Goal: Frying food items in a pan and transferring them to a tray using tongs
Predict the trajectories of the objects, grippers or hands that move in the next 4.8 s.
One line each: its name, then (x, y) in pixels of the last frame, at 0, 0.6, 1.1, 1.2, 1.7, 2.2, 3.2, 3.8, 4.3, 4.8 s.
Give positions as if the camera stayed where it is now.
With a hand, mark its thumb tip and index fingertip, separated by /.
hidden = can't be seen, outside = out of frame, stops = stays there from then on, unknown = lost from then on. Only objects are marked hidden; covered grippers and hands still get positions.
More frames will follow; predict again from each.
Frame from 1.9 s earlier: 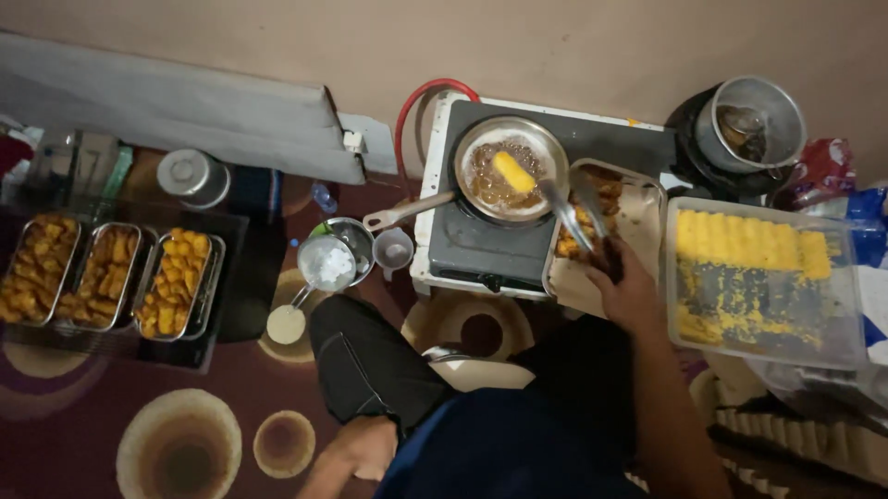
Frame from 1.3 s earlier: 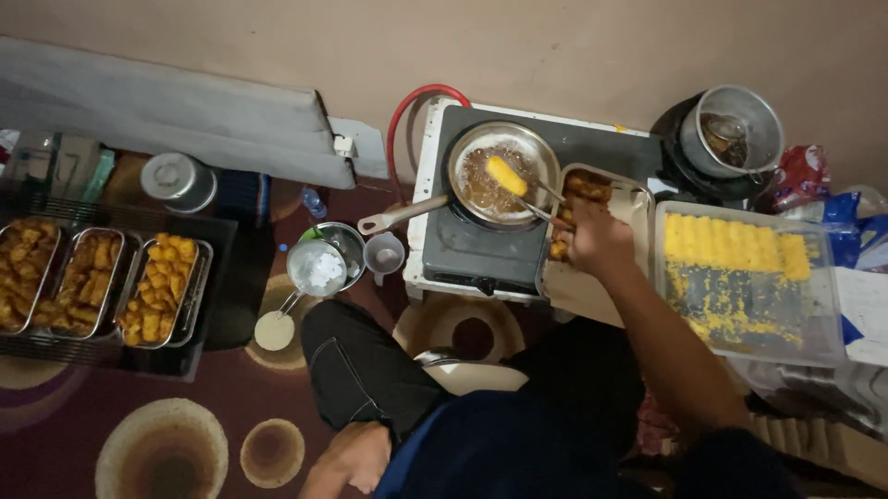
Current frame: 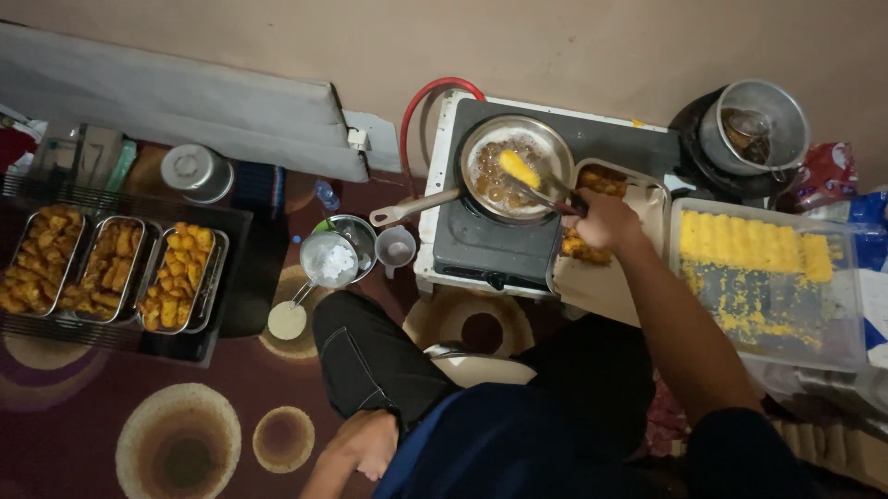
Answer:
metal tongs with black grips: (549, 194) (551, 189) (549, 185) (549, 183) (560, 187) stops
right hand: (563, 218)/(574, 199) (583, 219)/(577, 195) (560, 212)/(560, 201) (566, 213)/(571, 192) (596, 215)/(579, 197) (600, 218)/(595, 184) (575, 203)/(587, 181) (589, 197)/(597, 184) (588, 196)/(593, 182) (583, 203)/(590, 179)

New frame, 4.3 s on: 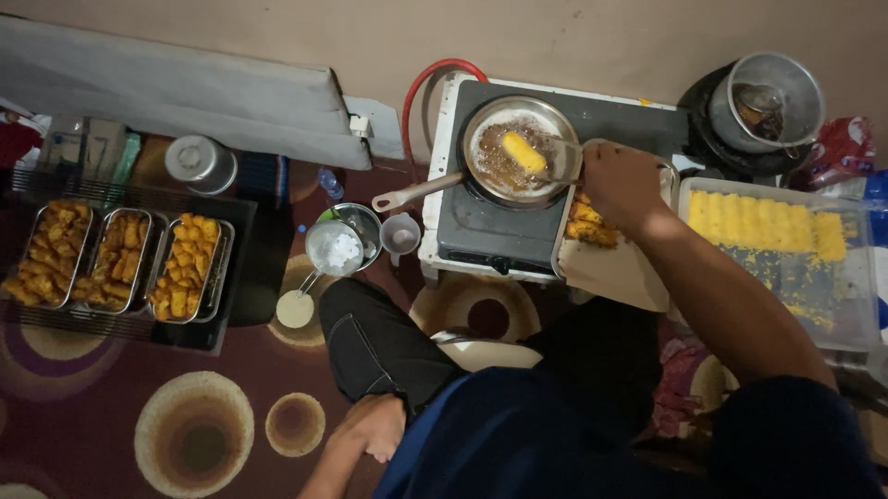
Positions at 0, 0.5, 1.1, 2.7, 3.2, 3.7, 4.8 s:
left hand: (389, 455)/(380, 449) (388, 454)/(381, 451) (383, 455)/(382, 446) (358, 428)/(367, 431) (387, 459)/(383, 452) (387, 452)/(382, 444) (382, 452)/(381, 443)
right hand: (592, 177)/(597, 162) (587, 183)/(593, 159) (578, 193)/(580, 168) (563, 169)/(568, 169) (566, 179)/(563, 177) (562, 185)/(564, 186) (558, 176)/(554, 150)

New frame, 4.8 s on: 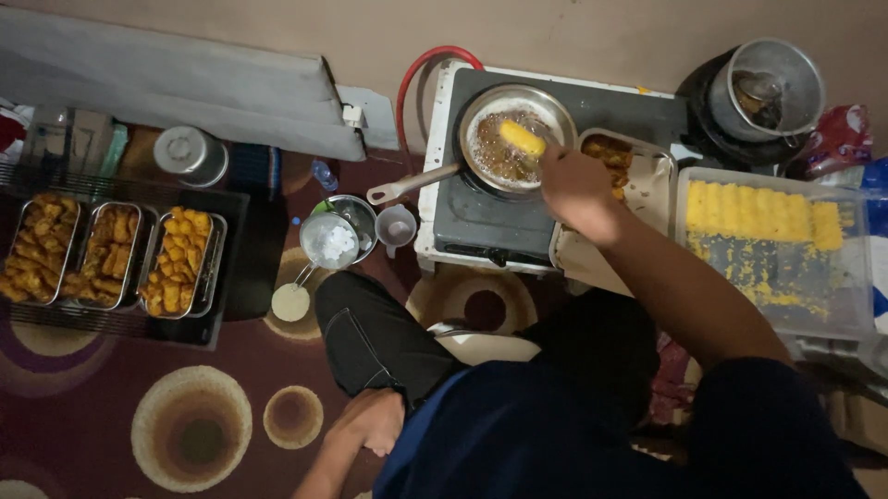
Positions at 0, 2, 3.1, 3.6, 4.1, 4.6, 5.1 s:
metal tongs with black grips: (548, 150) (541, 133) (541, 129) (535, 123) (538, 124) (537, 126) (559, 137)
left hand: (382, 444)/(380, 436) (385, 446)/(385, 436) (416, 416)/(412, 408) (409, 421)/(405, 418) (394, 441)/(388, 439) (388, 443)/(382, 439) (382, 444)/(381, 432)
right hand: (557, 168)/(554, 142) (551, 168)/(551, 135) (551, 162)/(552, 133) (541, 162)/(545, 135) (543, 175)/(546, 134) (534, 161)/(542, 131) (588, 166)/(583, 135)

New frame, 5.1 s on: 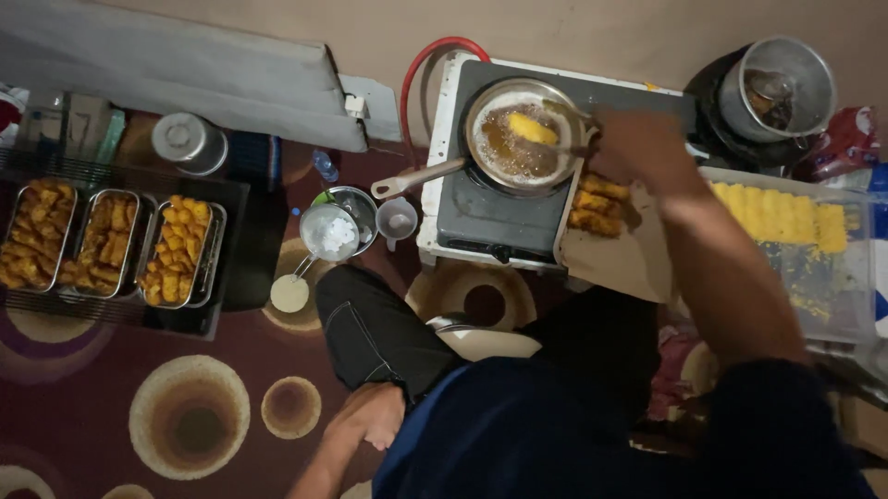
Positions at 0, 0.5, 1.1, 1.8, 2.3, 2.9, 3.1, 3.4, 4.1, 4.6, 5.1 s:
metal tongs with black grips: (569, 133) (586, 121) (572, 124) (565, 129) (571, 116) (566, 120) (567, 120) (577, 135) (573, 120) (566, 123) (573, 130)
yellow breaded roll: (531, 129) (537, 129) (536, 133) (526, 136) (527, 136) (523, 145) (525, 142) (522, 138) (512, 133) stops
left hand: (381, 437)/(381, 426) (383, 433)/(378, 426) (366, 446)/(361, 444) (362, 445)/(360, 441) (379, 441)/(380, 449) (392, 445)/(388, 448) (389, 444)/(386, 443) (400, 425)/(399, 422) (382, 439)/(380, 434) (397, 431)/(393, 428) (397, 431)/(392, 434)
right hand: (598, 163)/(594, 132) (623, 136)/(630, 119) (611, 119)/(621, 124) (606, 123)/(613, 129) (609, 116)/(621, 127) (596, 115)/(596, 119) (607, 115)/(609, 121) (614, 119)/(617, 127) (619, 121)/(624, 132) (609, 125)/(608, 134) (596, 129)/(599, 138)

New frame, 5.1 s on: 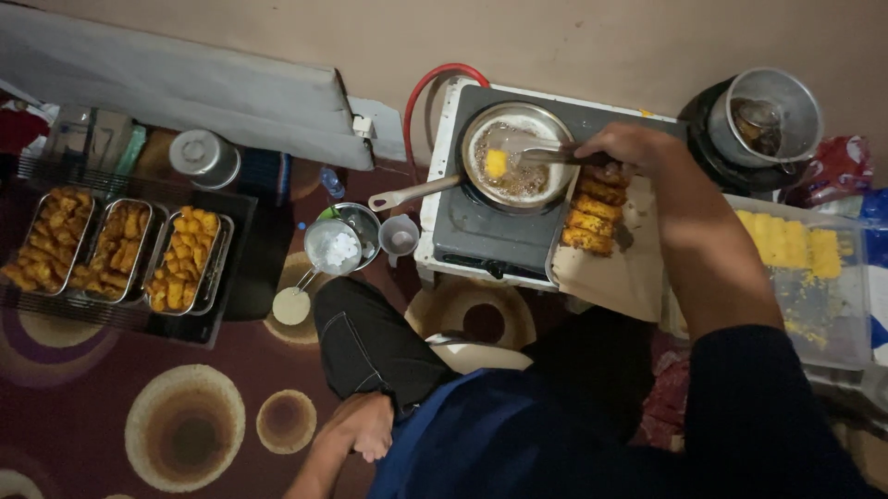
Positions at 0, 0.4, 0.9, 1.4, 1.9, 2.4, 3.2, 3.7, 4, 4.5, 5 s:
metal tongs with black grips: (558, 154) (561, 137) (556, 151) (567, 169) (536, 174) (561, 176) (558, 173) (554, 163) (555, 165) (559, 169) (571, 164)
yellow breaded roll: (497, 159) (494, 153) (494, 147) (494, 147) (494, 147) (499, 142) (511, 143) (514, 138) (514, 139) (506, 151) (516, 142)
left hand: (382, 448)/(377, 451) (358, 473)/(358, 468) (381, 452)/(379, 447) (374, 450)/(371, 446) (385, 435)/(381, 430) (388, 441)/(385, 444) (389, 456)/(389, 458) (396, 449)/(395, 449) (398, 444)/(397, 443) (399, 440)/(397, 438) (381, 458)/(378, 459)
right hand: (579, 153)/(583, 162) (599, 143)/(591, 146) (589, 166)/(593, 147) (572, 205)/(585, 170) (543, 204)/(560, 178) (570, 207)/(584, 167) (570, 202)/(581, 166) (577, 194)/(584, 160) (578, 194)/(585, 160) (590, 196)/(595, 161) (591, 188)/(593, 156)

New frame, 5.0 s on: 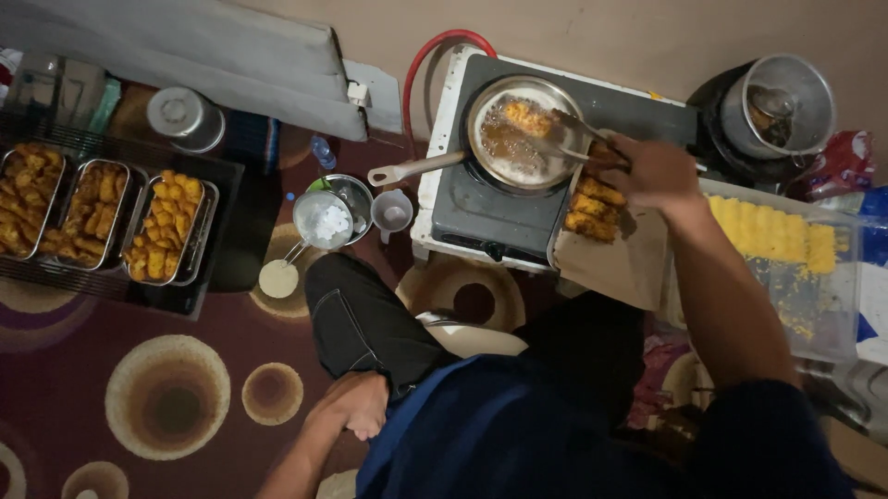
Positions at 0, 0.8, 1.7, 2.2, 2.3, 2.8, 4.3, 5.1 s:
metal tongs with black grips: (583, 144) (578, 146) (570, 146) (591, 152) (592, 157) (576, 162) (574, 163) (571, 169)
left hand: (371, 434)/(367, 434) (375, 419)/(374, 416) (376, 412)/(368, 409) (387, 413)/(380, 416) (385, 412)/(378, 416) (383, 416)/(377, 419) (372, 422)/(373, 425) (381, 407)/(374, 413)
right hand: (602, 171)/(606, 137) (589, 181)/(598, 153) (588, 188)/(615, 152) (597, 199)/(624, 174) (601, 201)/(625, 176) (588, 205)/(608, 176) (586, 208)/(597, 180) (582, 209)/(607, 180)

